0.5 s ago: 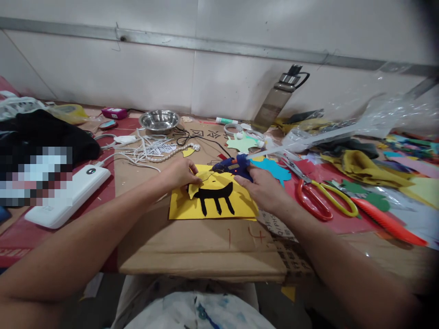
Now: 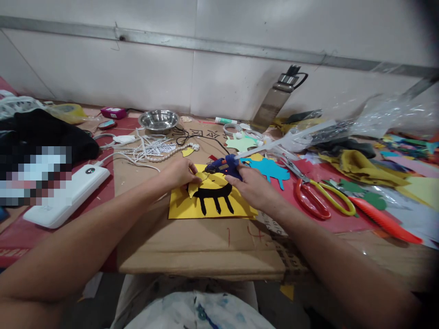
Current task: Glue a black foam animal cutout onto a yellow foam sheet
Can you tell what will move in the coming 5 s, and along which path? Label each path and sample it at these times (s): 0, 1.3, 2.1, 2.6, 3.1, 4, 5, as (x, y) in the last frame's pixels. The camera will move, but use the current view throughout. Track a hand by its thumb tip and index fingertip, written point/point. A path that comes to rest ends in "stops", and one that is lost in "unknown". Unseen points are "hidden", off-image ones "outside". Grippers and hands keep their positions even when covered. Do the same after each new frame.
blue hot glue gun: (228, 165) (228, 167) (238, 165) (240, 166) (248, 160) (253, 156) (255, 154)
curved black foam piece with yellow backing: (198, 180) (198, 181) (197, 182) (198, 182) (198, 178) (196, 179) (219, 167)
left hand: (202, 183)/(197, 179) (202, 185)/(197, 178) (201, 184)/(196, 180) (201, 184)/(197, 178) (200, 180)/(194, 179) (200, 178)/(194, 178) (213, 165)/(210, 168)
right hand: (226, 175)/(225, 174) (227, 177)/(225, 176) (236, 175)/(233, 172) (237, 174)/(235, 173) (241, 167)/(247, 170) (256, 149)/(253, 157) (235, 165)/(233, 171)

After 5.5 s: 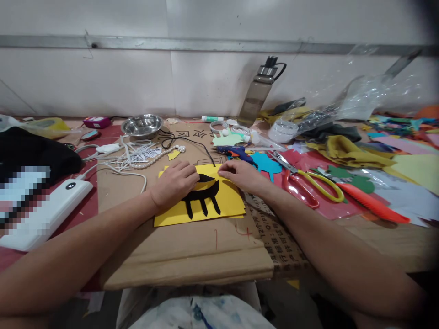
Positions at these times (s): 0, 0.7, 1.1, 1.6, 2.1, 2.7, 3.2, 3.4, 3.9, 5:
left hand: (198, 179)/(193, 183) (195, 177)/(191, 184) (196, 177)/(192, 184) (199, 183)/(196, 187) (200, 185)/(198, 187) (199, 185)/(198, 188) (198, 188)/(203, 190) stops

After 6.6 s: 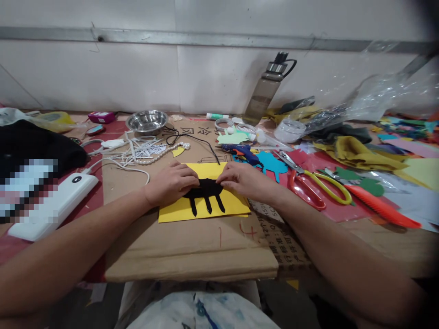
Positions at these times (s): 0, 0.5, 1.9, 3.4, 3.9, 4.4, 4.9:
curved black foam piece with yellow backing: (206, 184) (199, 183) (190, 186) (201, 187) (201, 186) (202, 182) (206, 174)
left hand: (193, 183)/(197, 186) (185, 183)/(193, 186) (172, 177)/(187, 177) (181, 190)/(185, 182) (184, 192)/(186, 183) (194, 176)/(189, 179) (205, 166)/(203, 168)
right hand: (221, 182)/(215, 184) (214, 190)/(205, 188) (205, 195)/(193, 190) (222, 177)/(216, 175) (222, 178)/(216, 176) (216, 189)/(215, 173) (216, 191)/(216, 175)

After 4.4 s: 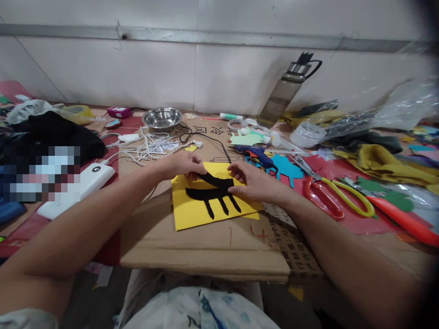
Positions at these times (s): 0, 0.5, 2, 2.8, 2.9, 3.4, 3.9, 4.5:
curved black foam piece with yellow backing: (213, 180) (218, 173) (220, 164) (216, 181) stops
left hand: (206, 174)/(202, 176) (218, 165)/(216, 166) (221, 159)/(216, 161) (206, 179)/(203, 176) (206, 180)/(203, 176) (205, 181)/(204, 179) stops
right hand: (227, 189)/(227, 172) (227, 191)/(228, 174) (235, 178)/(227, 174) (232, 173)/(228, 175) (230, 173)/(228, 175) (229, 176)/(229, 176) (226, 178)/(228, 176) (230, 173)/(229, 173)

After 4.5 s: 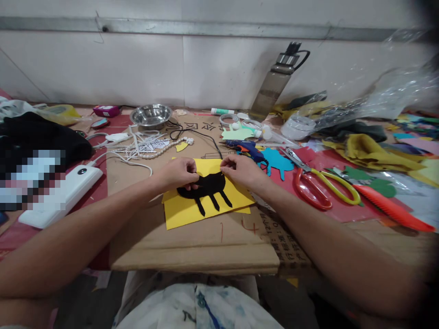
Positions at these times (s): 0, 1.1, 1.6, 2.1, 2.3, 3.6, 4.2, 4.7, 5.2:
curved black foam piece with yellow backing: (207, 180) (201, 181) (192, 183) (195, 184) (195, 184) (200, 183) stops
left hand: (196, 179)/(195, 177) (195, 171)/(187, 181) (185, 175)/(177, 185) (182, 186)/(177, 188) (183, 186)/(177, 188) (183, 187)/(176, 187) (183, 187)/(175, 187) (182, 187)/(176, 188) (183, 183)/(171, 181)
right hand: (222, 169)/(221, 170) (219, 169)/(213, 168) (210, 184)/(202, 186) (210, 182)/(203, 183) (210, 186)/(202, 186) (220, 180)/(217, 183) (222, 176)/(220, 180) (220, 177)/(217, 182) (225, 170)/(220, 173)

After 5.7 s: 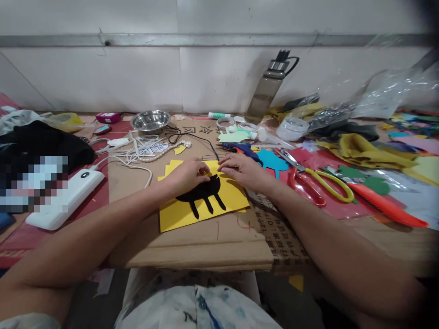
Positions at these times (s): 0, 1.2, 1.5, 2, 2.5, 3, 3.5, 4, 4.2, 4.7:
blue hot glue gun: (244, 148) (255, 133) (247, 152) (243, 156) stops
right hand: (223, 168)/(219, 173) (250, 145)/(255, 144) (251, 169)/(247, 158) (250, 170)/(242, 163) (248, 170)/(242, 164) stops

